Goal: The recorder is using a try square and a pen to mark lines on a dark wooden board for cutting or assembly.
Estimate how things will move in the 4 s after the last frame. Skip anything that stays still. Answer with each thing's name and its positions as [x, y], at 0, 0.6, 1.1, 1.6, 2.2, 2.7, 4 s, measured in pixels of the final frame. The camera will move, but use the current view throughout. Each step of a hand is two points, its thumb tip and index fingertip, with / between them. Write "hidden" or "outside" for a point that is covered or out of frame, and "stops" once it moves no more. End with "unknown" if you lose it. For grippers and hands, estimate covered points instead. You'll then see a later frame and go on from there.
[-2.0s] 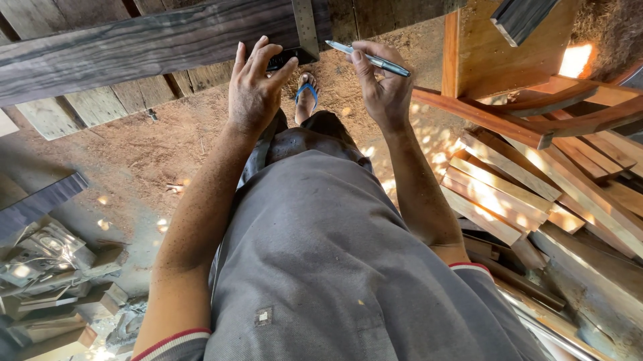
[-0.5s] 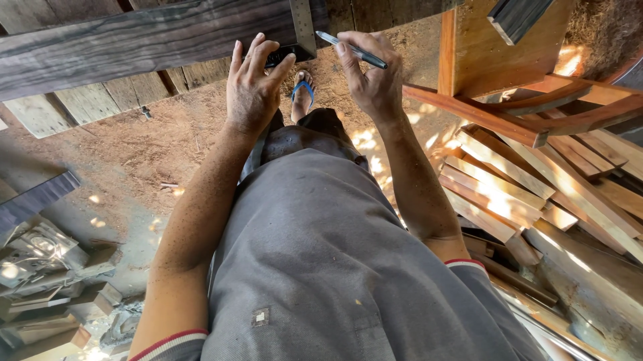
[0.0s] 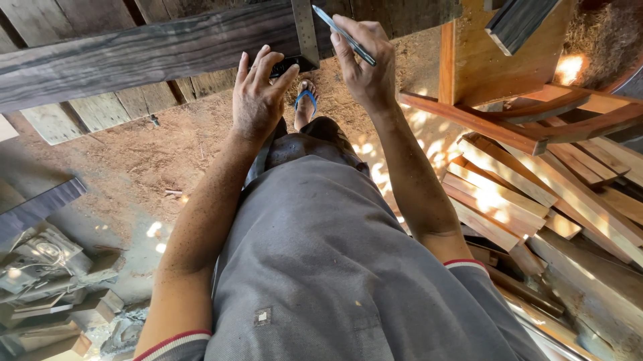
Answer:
metal try square with black handle: [305, 42] [305, 41] [306, 39] [305, 38] [227, 44] [235, 35] [27, 80]
silver and black pen: [344, 35] [345, 39] [345, 20] [349, 60] [328, 101] [317, 84] [120, 87]
left hand: [274, 85]/[294, 67] [276, 83]/[294, 69] [273, 84]/[295, 68] [272, 84]/[293, 67] [247, 86]/[236, 48] [192, 97]/[174, 66] [102, 111]/[89, 83]
right hand: [337, 34]/[338, 20] [340, 31]/[338, 27] [340, 16]/[339, 6] [342, 53]/[337, 52] [322, 106]/[314, 119] [299, 84]/[289, 89] [95, 83]/[131, 105]

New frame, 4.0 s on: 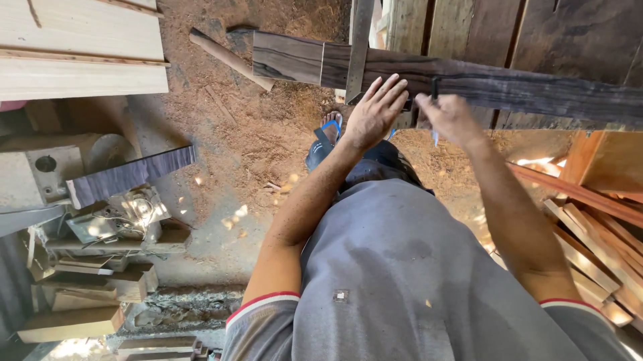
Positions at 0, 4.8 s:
metal try square with black handle: [356, 70] [351, 92]
left hand: [395, 113]/[405, 92] [394, 114]/[398, 109]

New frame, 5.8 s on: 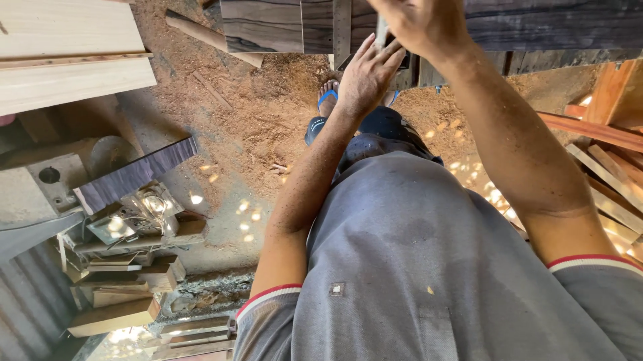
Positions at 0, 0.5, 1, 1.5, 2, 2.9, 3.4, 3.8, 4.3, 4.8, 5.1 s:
metal try square with black handle: [343, 38] [345, 26] [353, 22] [346, 21] [337, 22] [330, 34] [330, 36] [329, 38] [328, 45] [329, 51] [332, 65]
silver and black pen: [382, 28] [398, 10] outside outside outside outside [380, 10] outside outside [321, 3] [305, 18]
dark striped wooden board: [492, 25] [467, 15] [477, 4] [484, 3] [490, 11] [480, 17] stops
left hand: [393, 68]/[402, 45] [394, 69]/[410, 46] [403, 77]/[423, 49] [395, 79]/[414, 52] [392, 77]/[405, 51] [381, 76]/[389, 53] [384, 77]/[388, 54] [385, 76]/[387, 56] [383, 74]/[387, 55] [384, 75]/[387, 55] [377, 81]/[383, 69]
right hand: [370, 0]/outside [419, 54]/outside [430, 41]/outside [440, 35]/outside [439, 41]/[428, 10] [426, 11]/outside outside outside outside [310, 4]/[321, 3] [295, 43]/[316, 28]

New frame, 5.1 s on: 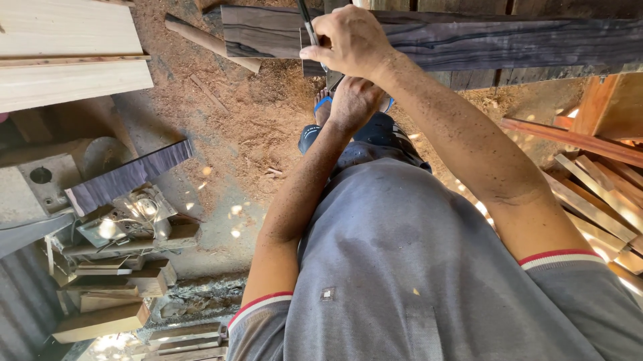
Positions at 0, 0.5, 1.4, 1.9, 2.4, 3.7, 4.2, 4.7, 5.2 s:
metal try square with black handle: [334, 76] [335, 83] [333, 70] [371, 38] [473, 52] outside [639, 126] [595, 86] [600, 69]
silver and black pen: [311, 32] [302, 34] [296, 11] [545, 9] [468, 91] outside [626, 170] [589, 133] [582, 112]
dark striped wooden board: hidden hidden hidden hidden hidden outside outside [423, 49] [453, 63]
left hand: [377, 94]/[384, 83] [376, 96]/[378, 82] [382, 93]/[387, 81] [412, 97]/[423, 76] [448, 141]/[460, 128] outside outside [408, 70]/[402, 88] [555, 122]/[581, 107]
right hand: [301, 56]/[321, 42] [301, 62]/[318, 47] [295, 27]/[305, 10] [508, 17]/[487, 46] [460, 97]/[442, 100] outside [611, 160]/[605, 165] [572, 125]/[569, 133] [570, 104]/[559, 107]

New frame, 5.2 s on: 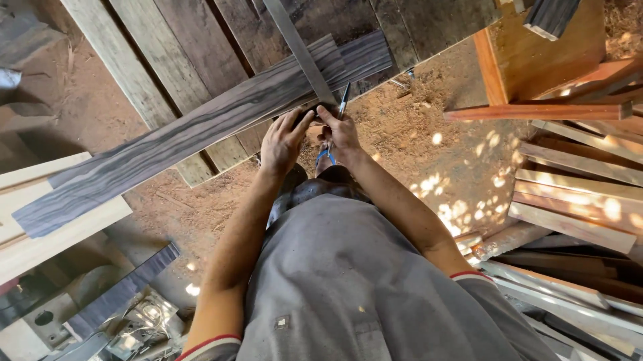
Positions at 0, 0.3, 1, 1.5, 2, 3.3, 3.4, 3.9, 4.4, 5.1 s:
silver and black pen: [342, 106] [365, 103] [439, 106] [413, 96] [390, 87] [349, 82] [351, 82] [351, 76] [334, 58] [353, 47]
left hand: [307, 133]/[311, 112] [294, 126]/[304, 107] [290, 126]/[302, 107] [290, 120]/[302, 106] [288, 123]/[301, 106] [290, 118]/[299, 105] stops
right hand: [321, 108]/[318, 113] [348, 106]/[343, 110] [430, 94]/[417, 98] [409, 90]/[403, 85] [393, 82]/[386, 79] [344, 78]/[342, 78] [344, 78]/[342, 77] [343, 71]/[341, 72] [330, 56]/[328, 51] [349, 42]/[345, 39]

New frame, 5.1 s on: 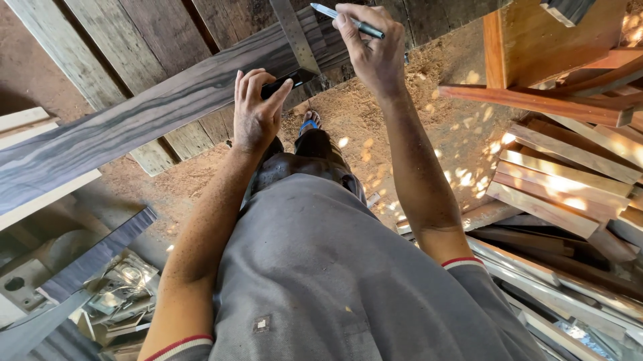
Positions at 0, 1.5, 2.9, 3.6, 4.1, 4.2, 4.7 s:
metal try square with black handle: [300, 46] [303, 43] [263, 82] [243, 90] [147, 108] [129, 113] [89, 129]
silver and black pen: [348, 20] [339, 19] [337, 135] [327, 142] [241, 133] [219, 134] [164, 139]
dark striped wooden board: [161, 107] [161, 107] [161, 107] [274, 79] [290, 42] stops
left hand: [276, 97]/[288, 82] [279, 95]/[293, 80] [278, 147]/[266, 113] [222, 131]/[200, 83] [206, 153]/[194, 125] [189, 148]/[177, 121] [146, 153]/[135, 129]
right hand: [343, 14]/[340, 9] [334, 15]/[332, 8] [322, 120]/[316, 127] [309, 130]/[305, 133] [220, 116]/[220, 119] [196, 119]/[197, 123] [145, 139]/[160, 145]

